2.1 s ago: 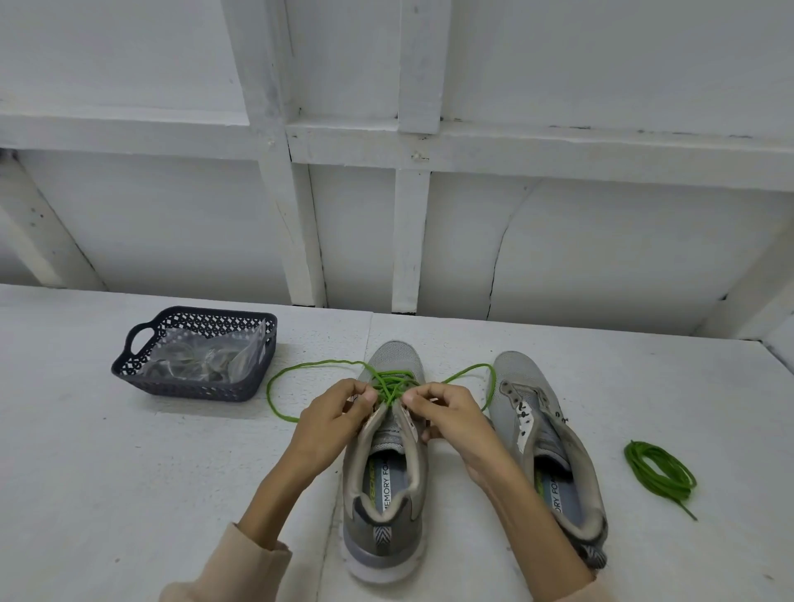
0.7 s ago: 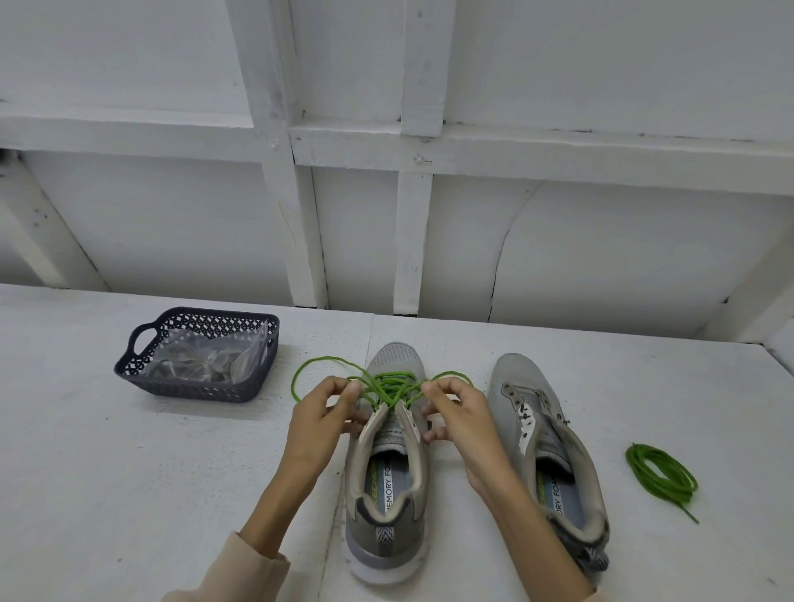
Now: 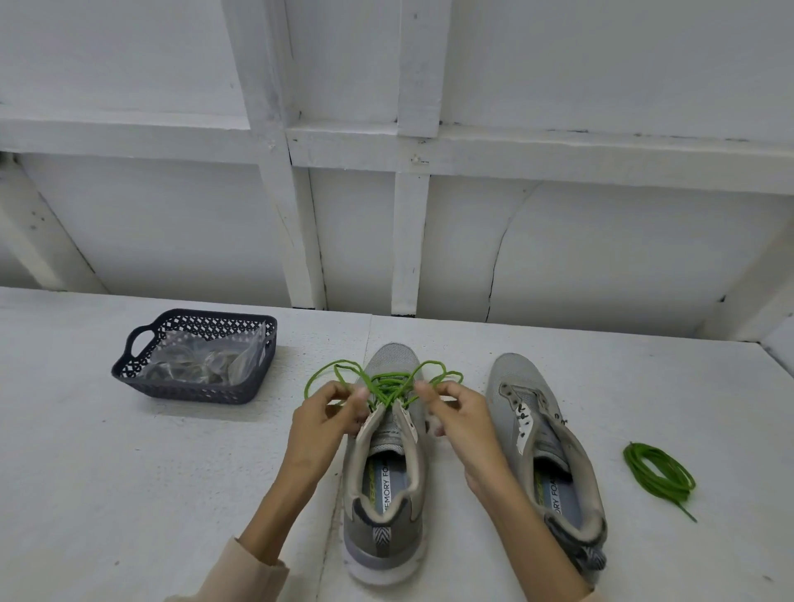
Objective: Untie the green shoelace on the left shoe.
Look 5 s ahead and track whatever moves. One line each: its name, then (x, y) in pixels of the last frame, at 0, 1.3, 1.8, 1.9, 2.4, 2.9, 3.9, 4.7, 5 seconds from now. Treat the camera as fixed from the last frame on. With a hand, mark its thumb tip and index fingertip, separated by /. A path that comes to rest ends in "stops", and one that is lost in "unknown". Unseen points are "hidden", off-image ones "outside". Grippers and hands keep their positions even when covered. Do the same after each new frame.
left hand: (365, 388)/(365, 398) (351, 379)/(350, 398) (377, 394)/(370, 416) (347, 381)/(349, 400) (368, 389)/(364, 400) (359, 390)/(362, 410) (356, 392)/(361, 400) (384, 399)/(385, 401) (383, 404)/(381, 403)
right hand: (418, 381)/(421, 400) (420, 387)/(422, 402) (401, 396)/(409, 411) (421, 383)/(424, 401) (401, 394)/(409, 408) (428, 379)/(429, 393) (447, 370)/(441, 384) (400, 391)/(402, 400) (401, 387)/(403, 402)

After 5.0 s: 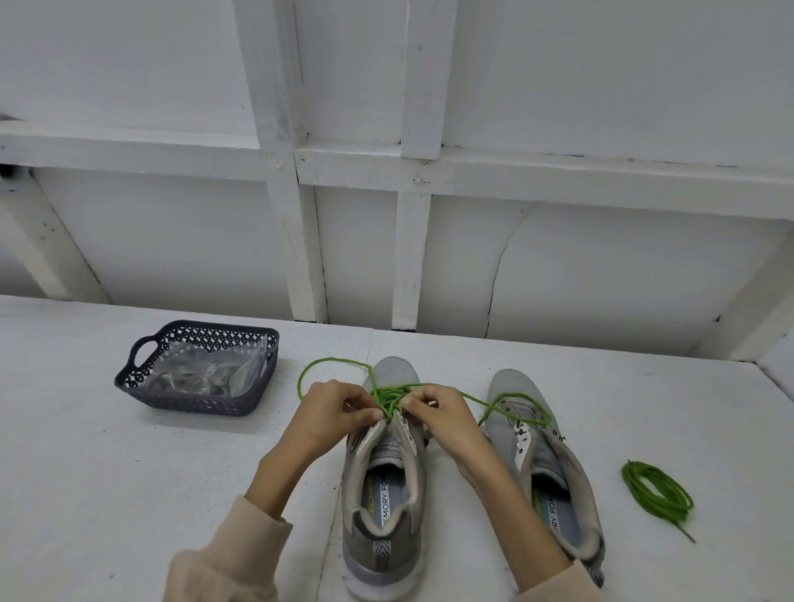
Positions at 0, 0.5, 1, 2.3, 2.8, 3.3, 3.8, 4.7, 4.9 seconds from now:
left hand: (383, 418)/(381, 417) (381, 401)/(373, 411) (380, 404)/(373, 412) (364, 387)/(354, 405) (377, 400)/(369, 417) (364, 394)/(360, 417) (350, 389)/(352, 402) (375, 403)/(371, 421) (349, 389)/(352, 403)
right hand: (400, 401)/(403, 415) (397, 401)/(404, 413) (398, 403)/(405, 415) (423, 382)/(432, 406) (404, 393)/(413, 414) (415, 390)/(421, 412) (430, 382)/(431, 403) (401, 402)/(405, 411) (424, 388)/(425, 405)

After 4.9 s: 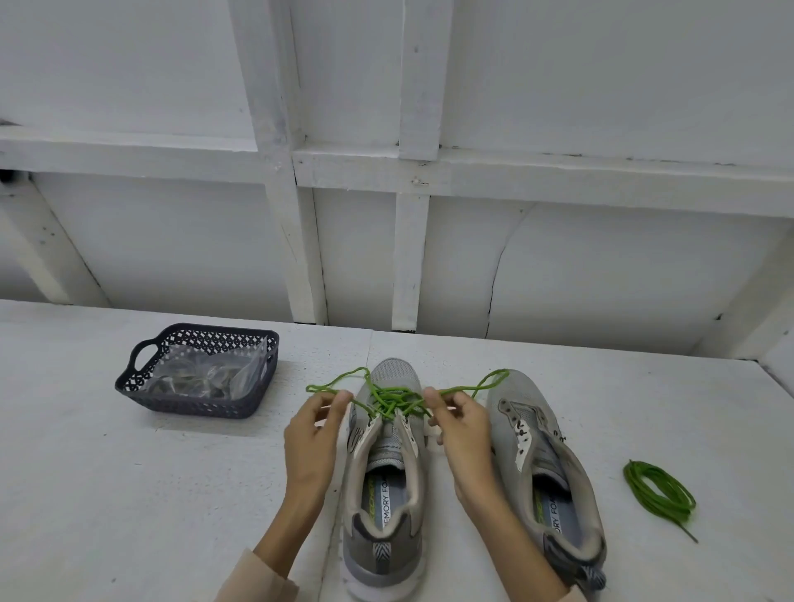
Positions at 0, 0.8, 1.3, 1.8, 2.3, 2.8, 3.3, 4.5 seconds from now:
left hand: (348, 391)/(351, 406) (373, 404)/(368, 414) (365, 404)/(364, 421) (331, 387)/(332, 372) (380, 403)/(375, 408) (375, 406)/(371, 407) (373, 406)/(368, 413) (358, 394)/(360, 404)
right hand: (423, 389)/(425, 406) (399, 406)/(402, 417) (402, 410)/(402, 417) (420, 400)/(406, 389) (399, 400)/(400, 403) (398, 403)/(399, 404) (401, 405)/(403, 400) (416, 387)/(419, 401)

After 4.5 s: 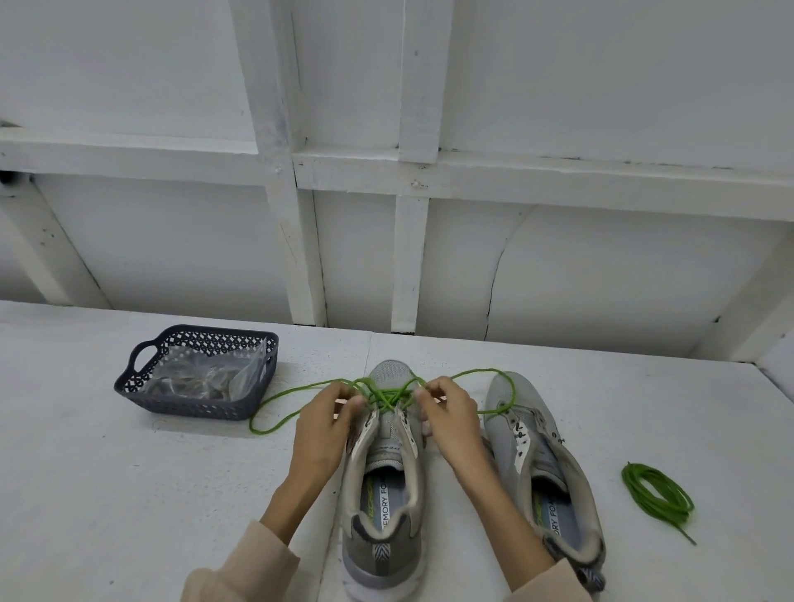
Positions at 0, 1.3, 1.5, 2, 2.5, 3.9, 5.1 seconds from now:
left hand: (358, 395)/(360, 405) (368, 400)/(359, 414) (346, 388)/(346, 397) (357, 394)/(354, 403) (374, 404)/(364, 417) (349, 394)/(350, 401) (340, 385)/(340, 409)
right hand: (416, 389)/(419, 402) (405, 394)/(414, 409) (429, 386)/(431, 403) (430, 382)/(431, 403) (399, 402)/(403, 412) (428, 390)/(428, 400) (429, 385)/(416, 410)

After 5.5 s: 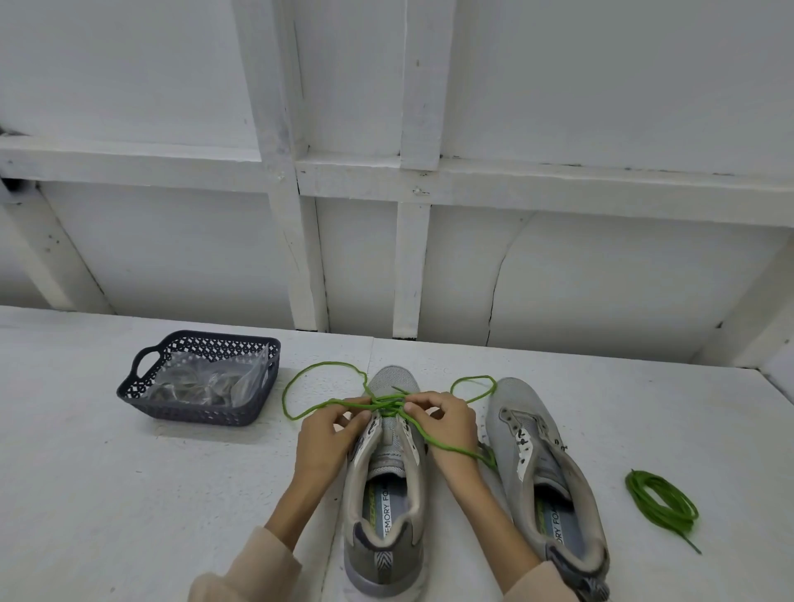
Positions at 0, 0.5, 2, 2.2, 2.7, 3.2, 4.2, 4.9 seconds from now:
left hand: (369, 412)/(372, 406) (370, 404)/(366, 409) (372, 391)/(363, 397) (372, 399)/(366, 404) (369, 392)/(360, 403) (358, 392)/(354, 402) (353, 388)/(350, 403) (369, 397)/(363, 410)
right hand: (404, 405)/(401, 399) (404, 393)/(407, 399) (408, 394)/(410, 401) (403, 402)/(408, 404) (409, 398)/(410, 405) (420, 393)/(419, 400) (423, 390)/(422, 402) (408, 401)/(416, 410)

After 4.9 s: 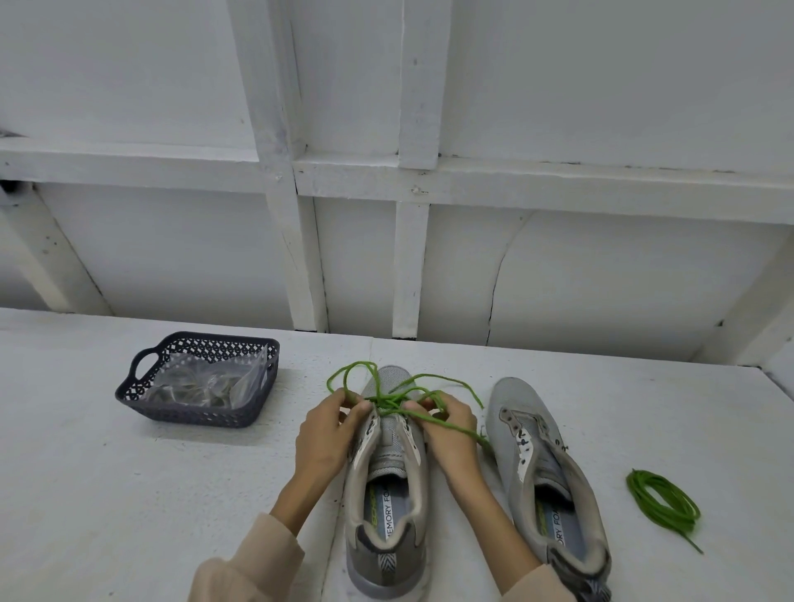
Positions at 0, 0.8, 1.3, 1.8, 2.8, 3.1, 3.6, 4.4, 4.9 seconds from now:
left hand: (369, 398)/(362, 411) (356, 390)/(352, 405) (372, 405)/(367, 413) (347, 390)/(349, 403) (347, 389)/(349, 399) (350, 393)/(351, 406) (359, 393)/(357, 400) (366, 398)/(364, 404) (368, 395)/(363, 402)
right hand: (408, 402)/(415, 411) (431, 389)/(433, 404) (402, 399)/(411, 406) (429, 391)/(431, 402) (433, 391)/(432, 401) (422, 394)/(425, 408) (417, 394)/(420, 403) (416, 402)/(418, 408) (409, 404)/(412, 408)

